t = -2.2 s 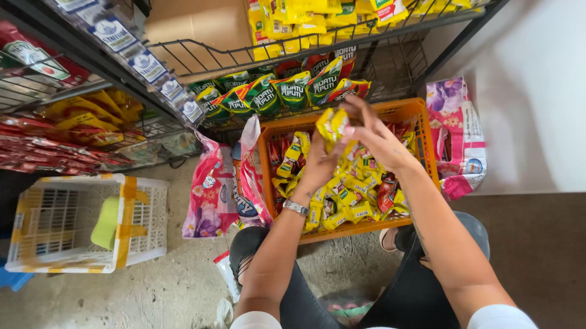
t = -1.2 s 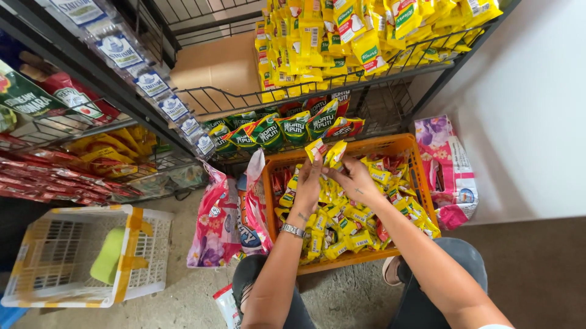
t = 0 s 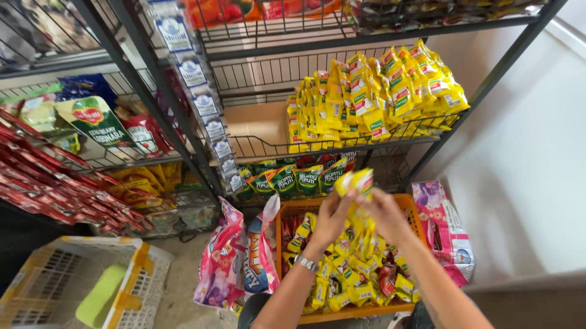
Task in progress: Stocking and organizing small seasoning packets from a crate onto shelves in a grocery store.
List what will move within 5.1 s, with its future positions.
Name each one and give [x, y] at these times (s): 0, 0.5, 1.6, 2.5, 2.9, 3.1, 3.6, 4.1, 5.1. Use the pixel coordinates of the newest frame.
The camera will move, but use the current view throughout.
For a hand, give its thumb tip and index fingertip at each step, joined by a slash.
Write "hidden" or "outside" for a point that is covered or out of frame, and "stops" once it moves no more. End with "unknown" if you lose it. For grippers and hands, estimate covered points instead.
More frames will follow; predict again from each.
strip of yellow seasoning packets: [358, 203] [387, 93] [356, 118] hidden hidden hidden hidden hidden hidden
strip of yellow seasoning packets: hidden hidden hidden [319, 237] [318, 227] [317, 220] [328, 223] [331, 219] [334, 213]
left hand: [351, 194]/[357, 187] [363, 120]/[366, 92] [363, 153]/[360, 123] [318, 244]/[312, 244] [305, 213]/[311, 213] [305, 206]/[307, 205] [320, 220]/[314, 211] [333, 213]/[330, 207] [309, 209]/[307, 204]
right hand: [359, 200]/[354, 199] [394, 50]/[391, 66] unknown

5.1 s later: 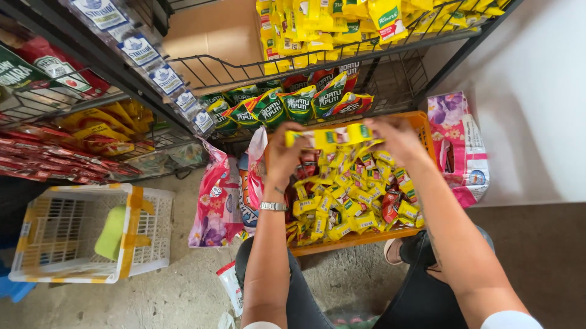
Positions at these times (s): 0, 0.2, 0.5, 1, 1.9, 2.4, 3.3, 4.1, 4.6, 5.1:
strip of yellow seasoning packets: [334, 138] [360, 143] [365, 146] [367, 140] [333, 158] [335, 154] [350, 145] [345, 140] stops
left hand: [304, 136]/[300, 129] [333, 151]/[334, 138] [347, 163]/[348, 145] [347, 164]/[340, 139] [331, 165]/[332, 144] [333, 159]/[319, 123] [334, 142]/[340, 140] [345, 138]/[344, 118] [341, 134]/[342, 116] [338, 133]/[344, 125]
right hand: [367, 123]/[367, 126] [381, 122]/[384, 127] [377, 126]/[384, 133] [394, 119]/[398, 124] [335, 160]/[333, 133] [337, 141]/[337, 141] [358, 131]/[348, 130] [348, 141]/[349, 138] [348, 139]/[345, 127] [350, 137]/[350, 124]

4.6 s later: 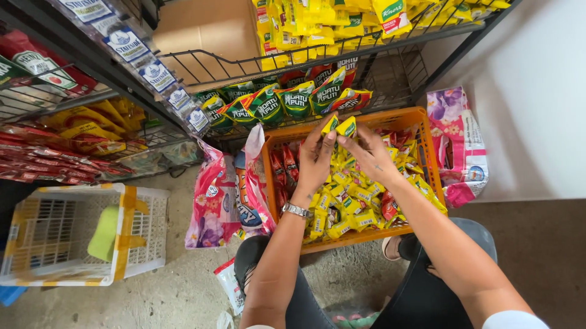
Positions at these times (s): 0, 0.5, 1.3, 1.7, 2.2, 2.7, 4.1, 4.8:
strip of yellow seasoning packets: [340, 136] [342, 137] [333, 137] [335, 135] [327, 136] [324, 137] outside outside
left hand: [335, 134]/[335, 116] [331, 133]/[337, 125] [330, 135]/[332, 121] [328, 135]/[330, 119] [332, 139]/[326, 123] [327, 137]/[322, 121] outside [364, 68]/outside
right hand: [341, 139]/[338, 127] [344, 138]/[343, 124] [339, 138]/[335, 117] [340, 137]/[336, 115] [331, 142]/[329, 116] [325, 154]/[324, 138] outside outside

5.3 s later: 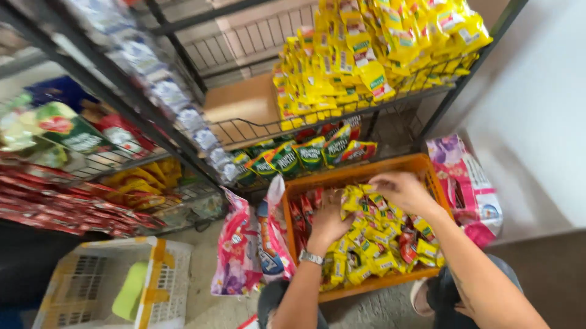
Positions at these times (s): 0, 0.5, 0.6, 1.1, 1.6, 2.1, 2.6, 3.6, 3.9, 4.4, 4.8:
strip of yellow seasoning packets: hidden hidden hidden hidden hidden [344, 199] [323, 201] [379, 168] [337, 190] [305, 204] [305, 207]
left hand: [357, 211]/[344, 187] [352, 233]/[346, 215] [352, 232]/[346, 214] [351, 232]/[346, 216] [355, 230]/[350, 210] [358, 201]/[355, 197] [312, 183]/[312, 182] [333, 186]/[331, 179] [286, 178]/[297, 172] [243, 184]/[257, 188] [223, 192]/[233, 195]
right hand: [377, 185]/[373, 179] [382, 221]/[375, 216] [381, 221]/[373, 216] [393, 210]/[386, 203] [387, 205]/[381, 204] [361, 196]/[356, 187] [342, 215]/[335, 199] [419, 151]/[416, 159] [371, 183]/[367, 184] [353, 242]/[345, 215] [369, 222]/[363, 207]

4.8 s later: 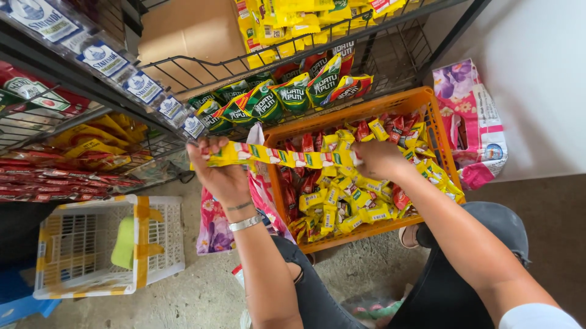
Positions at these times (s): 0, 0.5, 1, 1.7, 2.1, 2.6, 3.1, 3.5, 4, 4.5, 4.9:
strip of yellow seasoning packets: [288, 158] [318, 149] [340, 152] [341, 148] [343, 147] [331, 143] [335, 147] [340, 148] [338, 148] [338, 145] [343, 144]
left hand: [187, 149]/[201, 151] [294, 137]/[284, 118] [337, 149]/[334, 124] [346, 145]/[344, 131] [345, 158]/[342, 127] [340, 145]/[324, 123] [330, 147]/[323, 116] [343, 141]/[337, 120] [331, 135]/[331, 119] [321, 134]/[328, 116] [327, 138]/[328, 113]
right hand: [361, 169]/[355, 152] [348, 155]/[348, 129] [358, 164]/[350, 143] [353, 145]/[357, 132] [354, 140]/[354, 128] [343, 171]/[335, 127] [343, 150]/[336, 126] [356, 140]/[339, 128] [345, 139]/[334, 125] [345, 140]/[330, 134] [357, 131]/[342, 126]

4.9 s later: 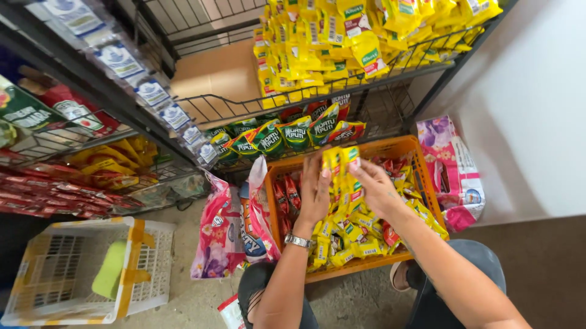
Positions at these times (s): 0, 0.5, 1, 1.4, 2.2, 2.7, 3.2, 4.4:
strip of yellow seasoning packets: [342, 175] [388, 151] outside outside outside hidden hidden hidden
left hand: [328, 169]/[329, 149] [348, 183]/[342, 151] [358, 94]/[339, 49] [382, 49]/outside [368, 73]/[349, 17] [345, 193]/[338, 165] [332, 211]/[343, 194] [334, 173]/[333, 171]
right hand: [353, 167]/[340, 162] [411, 134]/[397, 128] outside outside outside [377, 156]/[371, 152] [356, 201]/[353, 192] [333, 199]/[337, 194]

